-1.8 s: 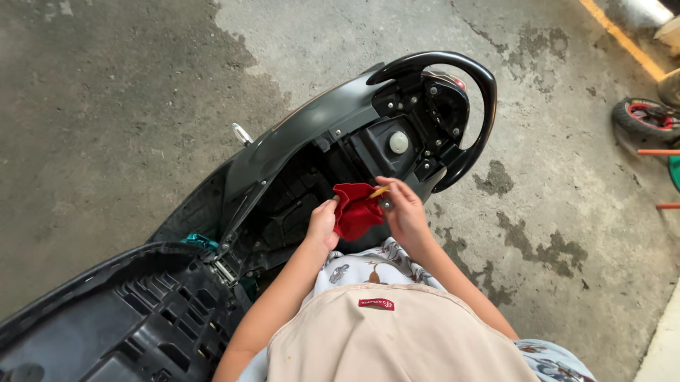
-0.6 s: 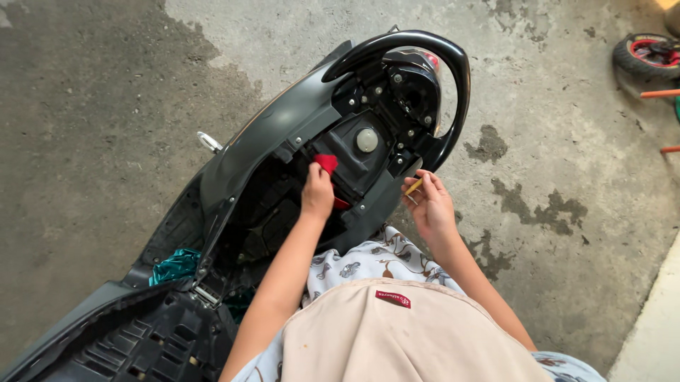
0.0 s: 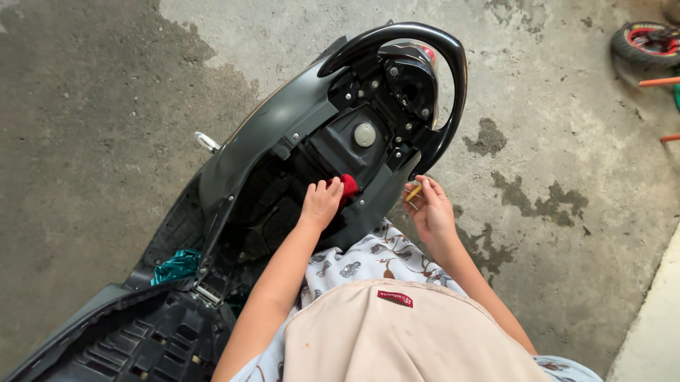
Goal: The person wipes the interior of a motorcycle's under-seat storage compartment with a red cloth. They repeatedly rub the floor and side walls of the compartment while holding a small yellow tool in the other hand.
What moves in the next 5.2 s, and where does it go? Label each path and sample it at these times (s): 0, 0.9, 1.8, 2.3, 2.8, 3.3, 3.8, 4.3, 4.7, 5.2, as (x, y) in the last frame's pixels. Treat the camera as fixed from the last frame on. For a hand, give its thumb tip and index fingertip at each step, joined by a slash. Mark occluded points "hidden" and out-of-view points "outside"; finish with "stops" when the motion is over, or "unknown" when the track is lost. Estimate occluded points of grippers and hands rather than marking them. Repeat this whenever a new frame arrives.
red cloth: (347, 186) (343, 181) (323, 189) (307, 174) (331, 191) (332, 186) (336, 185) (349, 172) (326, 155) (340, 159)
left hand: (333, 196)/(338, 184) (336, 190)/(341, 184) (353, 196)/(356, 186) (342, 185)/(344, 176) (355, 190)/(362, 172) (356, 201)/(359, 188) (363, 181)/(362, 170) (342, 183)/(340, 175) (325, 177)/(320, 167) (332, 174)/(333, 165)
right hand: (427, 182)/(419, 180) (416, 182)/(408, 181) (428, 185)/(420, 183) (430, 187)/(422, 184) (428, 187)/(420, 185) (422, 186)/(413, 184) (426, 180)/(418, 178) (424, 173)/(416, 170) (412, 173)/(403, 172) (416, 176)/(409, 174)

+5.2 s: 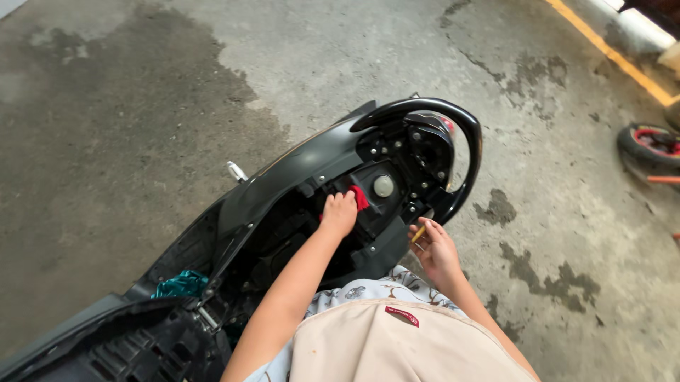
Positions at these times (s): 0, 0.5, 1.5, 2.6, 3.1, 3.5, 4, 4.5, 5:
red cloth: (358, 198) (311, 195) (327, 190) (334, 235) (373, 237) (351, 291) (360, 255) (310, 219) (329, 235)
small yellow tool: (419, 233) (411, 228) (415, 224) (448, 271) (483, 262) (459, 250) (460, 255) (459, 260) (438, 248)
left hand: (348, 211)/(351, 204) (310, 209)/(308, 206) (354, 182)/(348, 163) (328, 244)/(332, 230) (380, 265)/(387, 245) (347, 306)/(349, 300) (360, 266)/(352, 258) (358, 217)/(323, 202) (368, 258)/(346, 229)
right hand: (428, 223)/(422, 221) (420, 217)/(412, 215) (424, 213)/(417, 211) (464, 266)/(457, 260) (497, 253)/(489, 250) (469, 239)/(461, 236) (471, 244)/(464, 241) (470, 250)/(464, 247) (448, 238)/(442, 236)

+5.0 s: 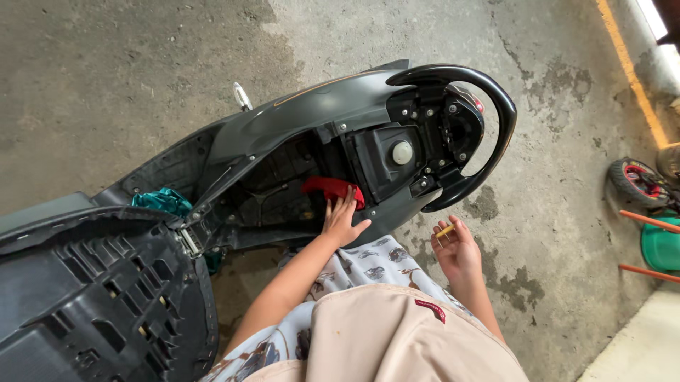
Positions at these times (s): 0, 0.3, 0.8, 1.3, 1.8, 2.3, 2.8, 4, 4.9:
red cloth: (334, 190) (320, 162) (317, 160) (333, 206) (328, 201) (311, 171) (320, 224) (282, 222) (355, 261)
small yellow tool: (445, 230) (444, 234) (457, 247) (446, 236) (444, 237) (450, 242) (425, 242) (411, 257) hidden
Y-shaped metal socket wrench: (260, 198) (260, 198) (260, 198) (260, 198) (260, 198) (260, 198) (260, 198) (265, 199) (374, 209)
left hand: (368, 222)/(353, 188) (361, 185)/(337, 154) (346, 173)/(337, 155) (370, 213)/(362, 217) (378, 214)/(351, 193) (352, 172)/(327, 159) (319, 222)/(315, 228) (272, 211)/(264, 214) (361, 239)/(355, 234)
right hand: (459, 223)/(452, 220) (458, 226)/(451, 221) (473, 241)/(466, 236) (461, 227)/(453, 224) (459, 227)/(451, 224) (465, 234)/(457, 230) (437, 231)/(430, 228) (425, 250)/(418, 244) (410, 206)/(407, 190)

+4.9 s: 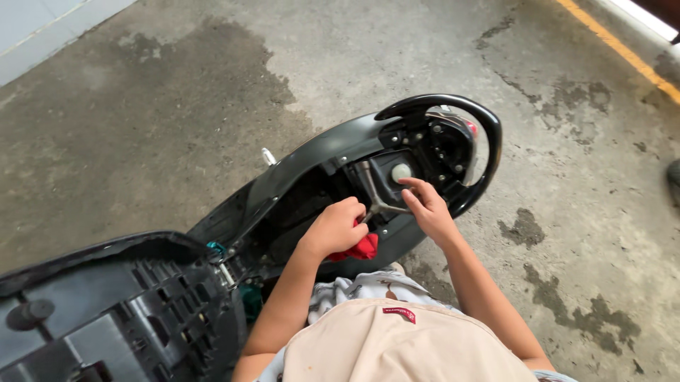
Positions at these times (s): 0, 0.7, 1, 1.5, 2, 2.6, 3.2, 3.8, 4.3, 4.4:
red cloth: (360, 246) (391, 195) (378, 215) (409, 213) (403, 197) (402, 204) (374, 175) (353, 182) (313, 226) (317, 236)
Y-shaped metal socket wrench: (377, 205) (423, 196) (436, 189) (424, 207) (418, 209) (407, 212) (391, 192) (395, 202) (429, 180) (429, 178)
left hand: (363, 226)/(358, 222) (396, 183)/(392, 170) (444, 207)/(433, 182) (412, 224)/(408, 208) (389, 196)/(391, 183) (393, 194)/(394, 187) (339, 173)/(347, 167) (324, 178)/(343, 179) (288, 222)/(300, 212) (292, 232)/(305, 224)
right hand: (404, 194)/(402, 183) (426, 200)/(421, 213) (431, 209)/(425, 212) (432, 219)/(439, 218) (421, 223)/(431, 224) (406, 234)/(415, 232) (420, 210)/(414, 197) (403, 226)/(400, 227) (420, 193)/(418, 197) (417, 188)/(416, 191)

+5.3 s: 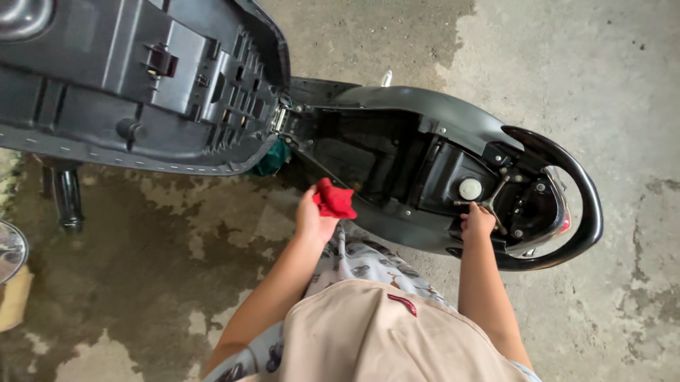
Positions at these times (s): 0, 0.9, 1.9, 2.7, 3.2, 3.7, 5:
red cloth: (335, 199) (339, 168) (313, 149) (319, 163) (344, 157) (332, 151) (329, 162)
small yellow tool: hidden (389, 196) (343, 155) (307, 178) (290, 188) (303, 188) (291, 188)
Y-shaped metal socket wrench: (488, 204) (500, 210) stops
left hand: (315, 185)/(327, 184) (324, 161)/(330, 150) (292, 143)/(304, 130) (306, 160)/(314, 166) (290, 185)/(288, 195) (303, 182)/(301, 190) (290, 184)/(291, 193)
right hand: (473, 199)/(472, 201) (399, 192)/(407, 181) (350, 146)/(349, 143) (314, 146)/(313, 145) (342, 156)/(345, 150) (319, 154)/(321, 154) (320, 158)/(325, 160)

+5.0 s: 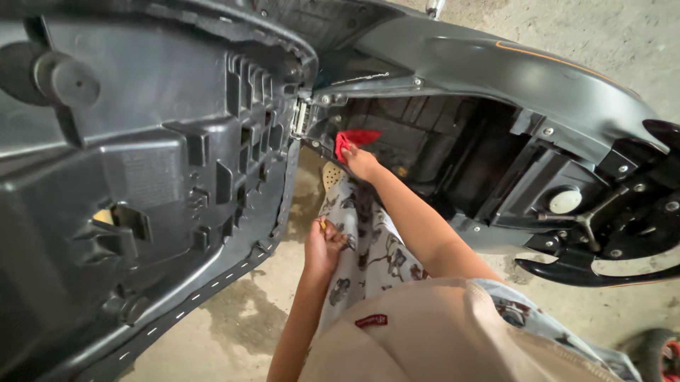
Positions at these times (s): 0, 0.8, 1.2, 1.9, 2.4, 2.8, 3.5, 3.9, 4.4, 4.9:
red cloth: (352, 142) (372, 157) (429, 217) (490, 228) (486, 189) (469, 154) (459, 213) (513, 223) (472, 184) (473, 173)
small yellow tool: (323, 224) (326, 225) (357, 225) (446, 266) (497, 262) (537, 292) (515, 312) (522, 313) (511, 318) (505, 321)
left hand: (321, 218)/(325, 232) (326, 216)/(325, 232) (356, 207)/(355, 232) (456, 257)/(447, 271) (490, 250)/(493, 252) (476, 205)/(474, 201) (467, 206)/(463, 205) (490, 239)/(500, 240) (472, 184)/(471, 180) (486, 213)/(481, 181)
right hand: (344, 149)/(348, 144) (372, 172)/(374, 164) (436, 228)/(440, 227) (515, 270)/(526, 254) (499, 278)/(498, 266) (542, 298)/(538, 291) (522, 319)/(517, 312) (527, 321)/(523, 314) (518, 325)/(513, 318) (510, 327)/(506, 320)

